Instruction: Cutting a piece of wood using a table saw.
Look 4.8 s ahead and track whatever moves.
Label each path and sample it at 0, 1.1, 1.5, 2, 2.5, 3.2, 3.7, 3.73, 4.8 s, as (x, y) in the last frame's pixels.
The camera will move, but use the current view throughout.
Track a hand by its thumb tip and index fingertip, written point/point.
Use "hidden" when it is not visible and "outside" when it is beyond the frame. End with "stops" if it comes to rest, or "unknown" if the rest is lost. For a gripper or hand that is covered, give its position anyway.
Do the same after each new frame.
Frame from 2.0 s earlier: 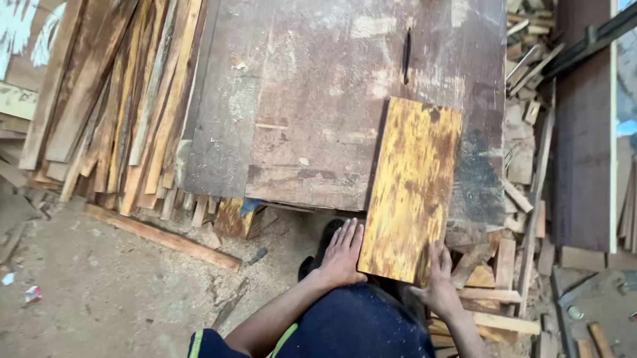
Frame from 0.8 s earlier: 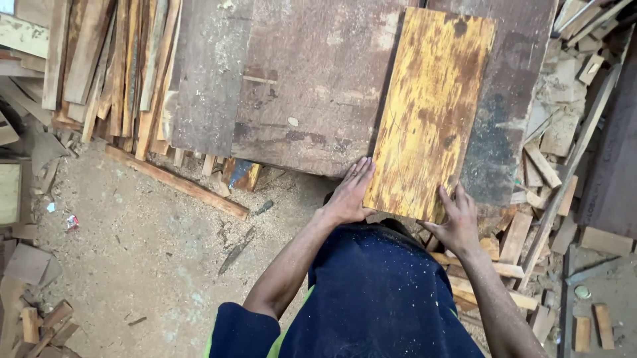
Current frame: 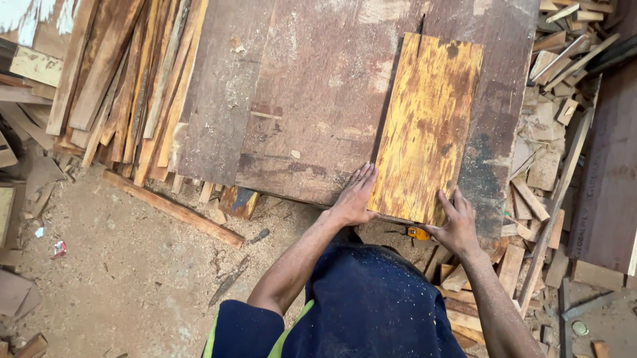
yellow wooden board: (426, 129) (410, 183) (417, 170) (359, 97) (377, 59) (389, 56) (385, 51) (385, 51) (379, 60)
left hand: (378, 216)/(373, 168) (295, 189)/(278, 175) (363, 198)/(362, 164) (371, 198)/(349, 137) (389, 163)/(366, 100) (399, 149)/(374, 88) (401, 144)/(374, 83) (401, 144)/(374, 83) (411, 155)/(378, 105)
right hand: (421, 229)/(441, 191) (359, 288)/(358, 254) (468, 213)/(492, 201) (415, 183)/(436, 146) (438, 148)/(444, 130) (449, 128)/(455, 107) (450, 124)/(455, 103) (450, 124)/(455, 102) (455, 130)/(459, 110)

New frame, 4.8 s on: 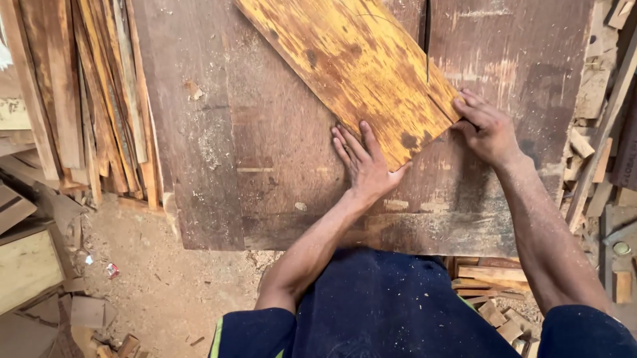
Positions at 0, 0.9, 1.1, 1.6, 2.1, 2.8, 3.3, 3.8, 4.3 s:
yellow wooden board: (348, 65) (356, 48) (357, 53) (335, 111) (335, 111) (347, 138) (374, 153) (347, 174) (372, 231)
small wood offcut: hidden hidden (441, 80) (420, 149) (514, 83) hidden hidden hidden hidden
left hand: (409, 165)/(358, 124) (409, 138)/(355, 97) (403, 152)/(355, 113) (388, 215)/(343, 180) (383, 214)/(336, 175) (294, 92)/(248, 65) (319, 174)/(269, 138) (358, 283)/(310, 245) (327, 325)/(310, 278)
right hand: (454, 124)/(455, 102) (452, 98)/(452, 74) (449, 113)/(444, 96) (421, 170)/(442, 145) (467, 199)/(455, 199) (381, 245)/(422, 191) (449, 202)/(485, 156) (364, 298)/(361, 265) (370, 322)/(375, 297)

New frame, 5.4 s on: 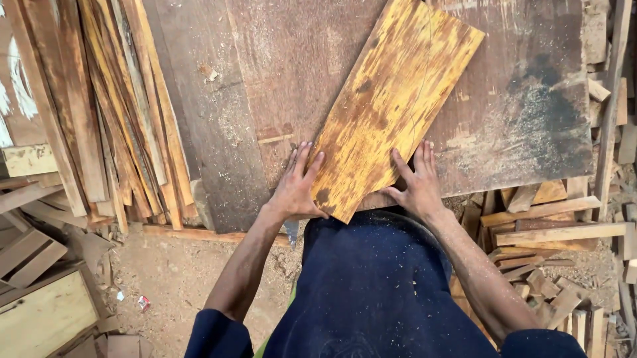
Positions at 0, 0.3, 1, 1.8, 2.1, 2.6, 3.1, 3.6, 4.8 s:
yellow wooden board: (393, 104) (390, 112) (395, 90) (394, 72) (393, 53) (390, 20) (389, 21) (392, 89) (396, 94)
left hand: (328, 220)/(320, 151) (328, 222)/(320, 158) (331, 208)/(325, 141) (332, 191)/(323, 120) (332, 173)/(322, 101) (332, 143)/(321, 67) (341, 142)/(330, 61) (335, 191)/(340, 123) (339, 194)/(347, 137)
right hand: (381, 193)/(394, 149) (381, 198)/(393, 159) (385, 181)/(396, 138) (387, 158)/(396, 117) (389, 140)/(401, 104) (386, 108)/(402, 70) (388, 110)/(410, 66) (348, 208)/(385, 161) (364, 209)/(379, 180)

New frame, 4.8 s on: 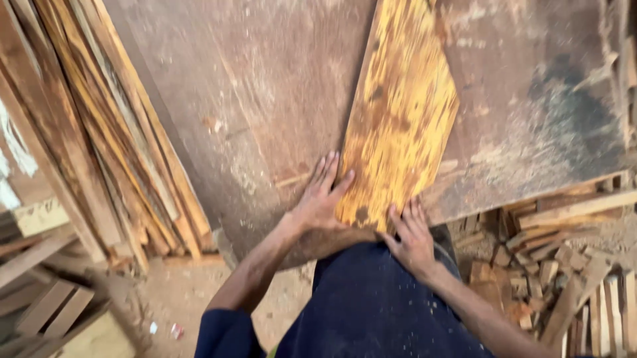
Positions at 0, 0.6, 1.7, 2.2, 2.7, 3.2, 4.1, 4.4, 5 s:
yellow wooden board: (396, 114) (396, 95) (401, 100) (406, 89) (401, 85) (402, 92) (400, 89) (401, 107) (403, 103)
left hand: (353, 226)/(352, 170) (359, 207)/(352, 146) (377, 215)/(365, 157) (387, 203)/(369, 142) (388, 199)/(367, 140) (393, 207)/(371, 149) (392, 204)/(369, 144) (406, 218)/(378, 167) (402, 217)/(376, 163)
right hand: (382, 234)/(392, 204) (385, 212)/(395, 181) (408, 215)/(413, 182) (419, 200)/(422, 167) (417, 197)/(419, 164) (425, 205)/(425, 173) (417, 200)/(422, 169) (437, 215)/(432, 184) (431, 212)/(430, 181)

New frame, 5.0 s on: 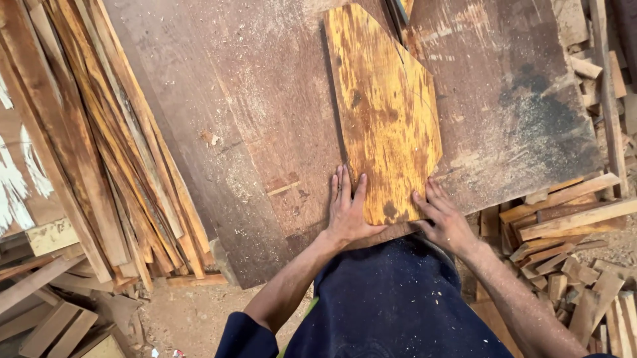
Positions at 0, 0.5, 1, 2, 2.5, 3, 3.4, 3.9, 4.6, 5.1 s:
yellow wooden board: (385, 119) (389, 121) (383, 113) (386, 96) (416, 163) (430, 141) (456, 111) (461, 87) (462, 77) (458, 135)
left hand: (389, 228)/(361, 175) (385, 232)/(362, 179) (388, 223)/(361, 171) (406, 206)/(363, 152) (382, 171)/(349, 122) (356, 160)/(349, 78) (386, 153)/(378, 76) (396, 141)/(379, 70) (396, 136)/(378, 65) (397, 188)/(376, 122)
right hand: (417, 223)/(414, 192) (417, 230)/(415, 201) (419, 218)/(413, 187) (428, 198)/(423, 167) (431, 271)/(458, 202) (469, 227)/(488, 159) (509, 179)/(513, 105) (530, 149)/(522, 71) (537, 133)/(518, 60) (527, 187)/(511, 117)

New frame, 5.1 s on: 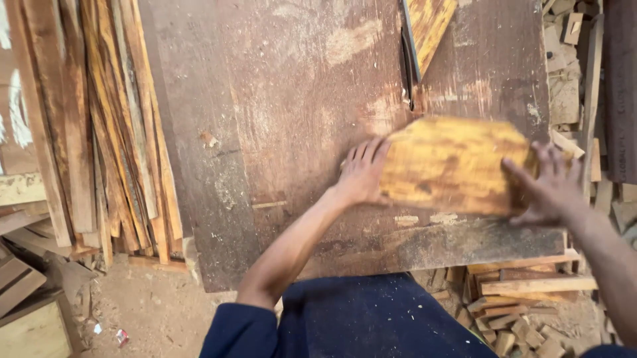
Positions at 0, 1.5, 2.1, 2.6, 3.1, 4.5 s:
yellow wooden board: (456, 167) (406, 221) (390, 188) (389, 187) (392, 160) (394, 141)
left hand: (390, 204)/(383, 137) (358, 207)/(342, 191) (377, 280)/(359, 220) (379, 300)/(364, 227) (416, 267)/(384, 200) (373, 244)/(354, 184)
right hand: (510, 230)/(506, 161) (457, 283)/(459, 226) (382, 272)/(422, 238) (398, 293)/(412, 249) (433, 257)/(436, 215) (392, 246)/(397, 223)

